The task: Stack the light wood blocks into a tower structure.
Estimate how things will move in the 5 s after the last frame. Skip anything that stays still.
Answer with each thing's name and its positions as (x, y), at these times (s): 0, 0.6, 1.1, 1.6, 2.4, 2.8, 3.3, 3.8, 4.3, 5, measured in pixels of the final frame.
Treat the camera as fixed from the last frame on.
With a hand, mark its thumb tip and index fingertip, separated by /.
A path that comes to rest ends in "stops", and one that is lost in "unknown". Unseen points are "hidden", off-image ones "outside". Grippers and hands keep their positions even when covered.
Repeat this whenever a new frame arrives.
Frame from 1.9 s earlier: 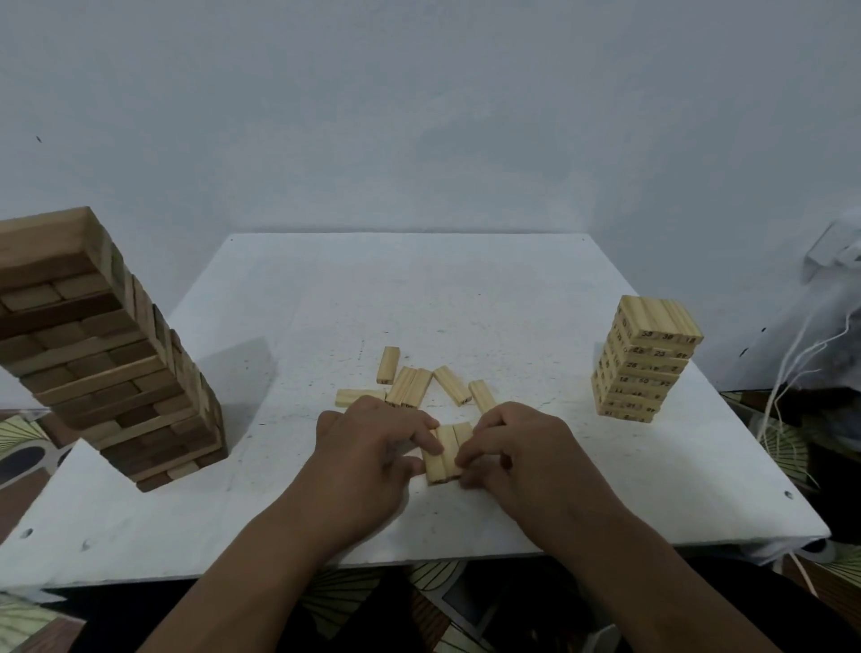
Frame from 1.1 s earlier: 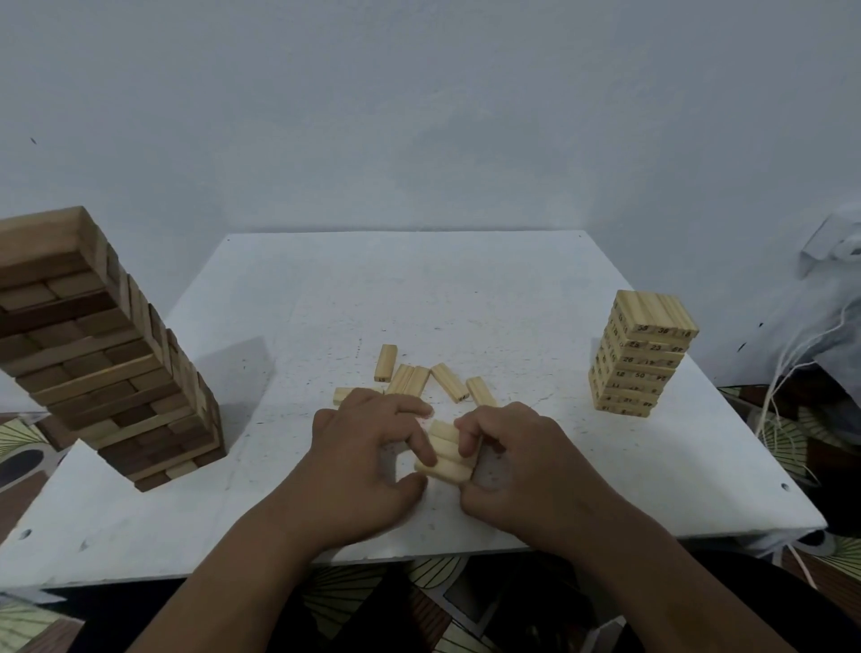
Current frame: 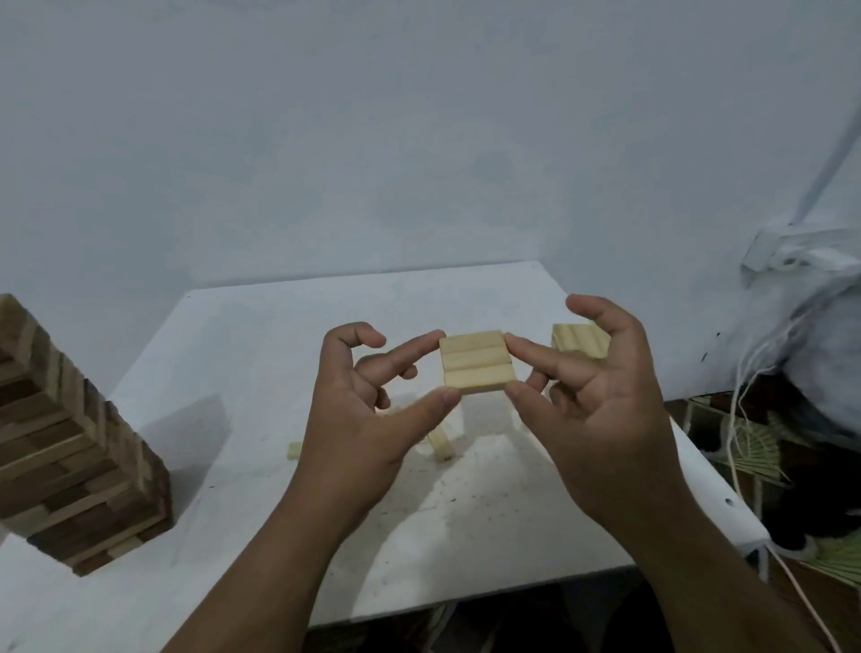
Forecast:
set of three light wood blocks: (476, 361) (586, 326) (586, 331) stops
set of three light wood blocks: (402, 424) (402, 424) (402, 424) (402, 424) (402, 424) (414, 443) (431, 468) (426, 471) stops
left hand: (454, 390)/(387, 346) (572, 341)/(524, 299) (575, 346)/(532, 296) (575, 348)/(526, 286) (363, 452)/(383, 431) (365, 467)/(405, 456) (385, 485)/(413, 451) (385, 489)/(416, 452) (423, 504)/(412, 419) (423, 506)/(410, 414)
right hand: (505, 385)/(556, 310) (625, 343)/(643, 296) (620, 350)/(671, 295) (617, 354)/(674, 298) (421, 455)/(404, 407) (427, 471)/(412, 450) (448, 498)/(435, 468) (431, 501)/(431, 474) (438, 500)/(436, 470) (440, 502)/(429, 448)

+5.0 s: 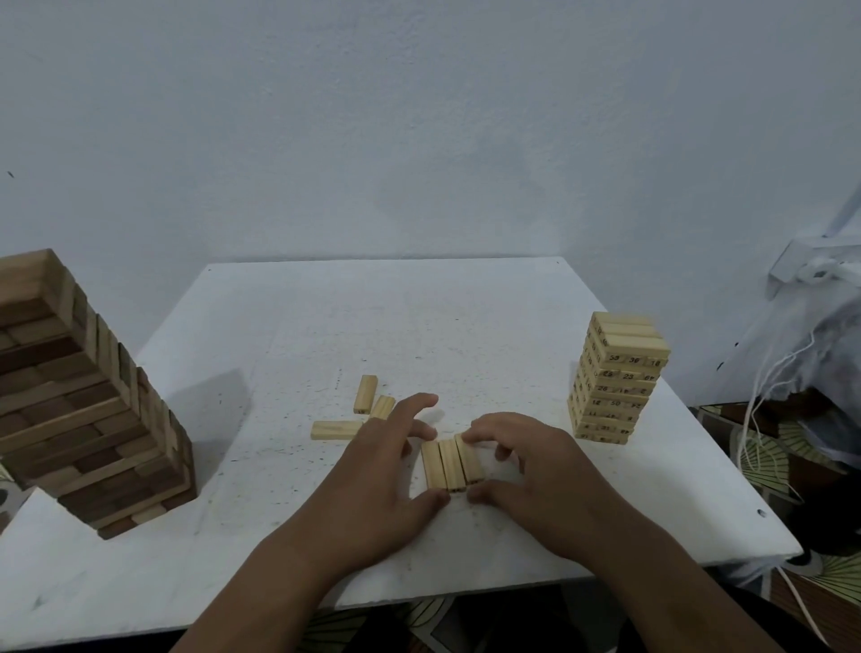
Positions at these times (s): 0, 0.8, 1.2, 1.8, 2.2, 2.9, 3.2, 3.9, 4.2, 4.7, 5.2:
set of three light wood blocks: (452, 463) (450, 464) (450, 464) (449, 464) (451, 464) (448, 452) (481, 379) (639, 309) (634, 321) stops
left hand: (450, 494)/(443, 401) (450, 488)/(442, 403) (449, 486)/(441, 401) (451, 489)/(437, 398) (453, 496)/(452, 433) (455, 482)/(427, 405) (485, 415)/(441, 328) (650, 332)/(634, 240) (644, 342)/(630, 250) (635, 294)/(609, 250) (647, 298)/(607, 298)
right hand: (467, 491)/(458, 436) (458, 494)/(456, 452) (456, 491)/(447, 438) (454, 490)/(449, 441) (454, 497)/(460, 444) (467, 475)/(467, 457) (503, 405)/(517, 386) (685, 330)/(705, 299) (679, 337)/(701, 314) (702, 329)/(700, 304) (758, 327)/(649, 299)

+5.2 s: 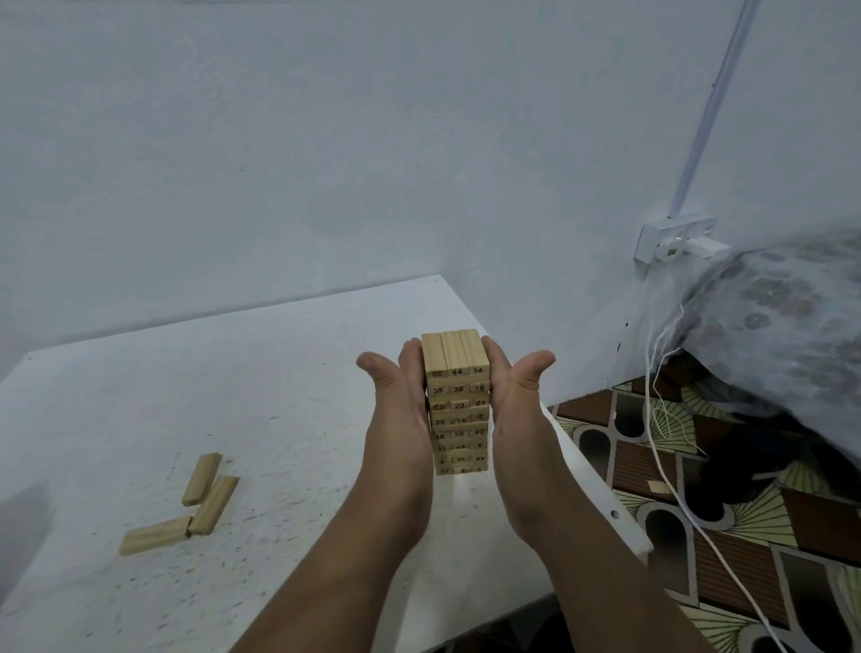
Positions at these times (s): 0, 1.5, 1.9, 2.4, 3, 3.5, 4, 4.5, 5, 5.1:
left hand: (404, 339)/(430, 325) (372, 374)/(430, 368) (389, 384)/(470, 382) (390, 386)/(472, 383) (389, 381)/(476, 387) (383, 380)/(466, 392) (353, 383)/(375, 376) (171, 467)/(189, 451) (132, 533)/(176, 517) (129, 526)/(176, 514)
right hand: (544, 340)/(472, 319) (536, 355)/(476, 357) (531, 367)/(457, 372) (532, 372)/(449, 374) (520, 380)/(439, 388) (525, 370)/(458, 373) (563, 357)/(522, 341) (240, 473)/(245, 434) (193, 528)/(179, 475) (195, 525)/(179, 488)

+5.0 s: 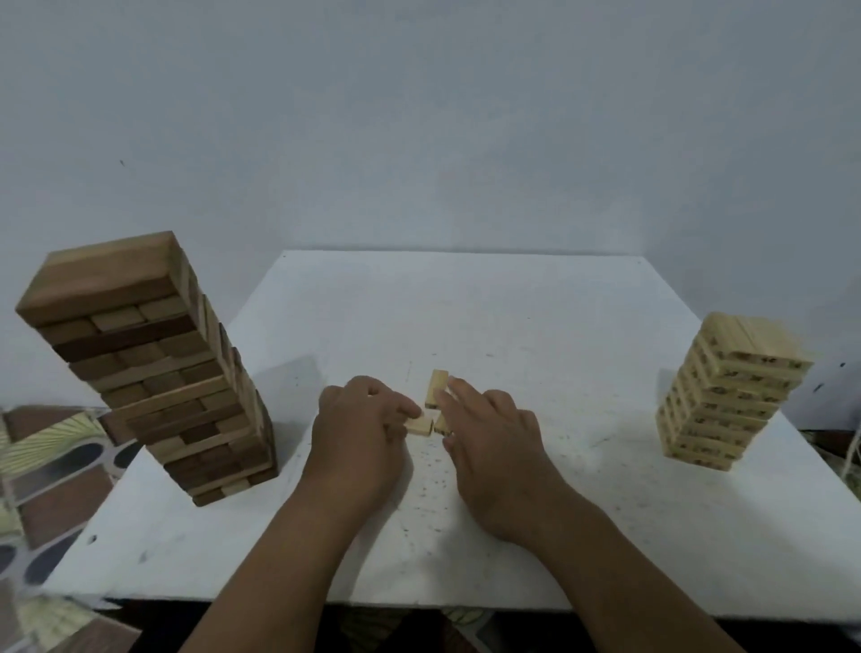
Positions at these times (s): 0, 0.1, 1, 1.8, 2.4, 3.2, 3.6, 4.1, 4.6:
set of three light wood blocks: (433, 411) (433, 412) (512, 475) (519, 484) (519, 486) (683, 322) (792, 306) (780, 325) (772, 328)
left hand: (387, 415)/(419, 414) (385, 409)/(422, 411) (486, 483)/(510, 476) (487, 492)/(499, 488) (494, 509)/(505, 461) (639, 353)/(584, 288) (755, 324)/(700, 265) (744, 336)/(697, 280) (745, 341)/(692, 275)
right hand: (446, 427)/(434, 380) (448, 426)/(433, 391) (527, 503)/(516, 496) (498, 535)/(519, 491) (537, 526)/(544, 461) (711, 370)/(761, 299) (826, 341)/outside (811, 354)/outside (794, 360)/outside

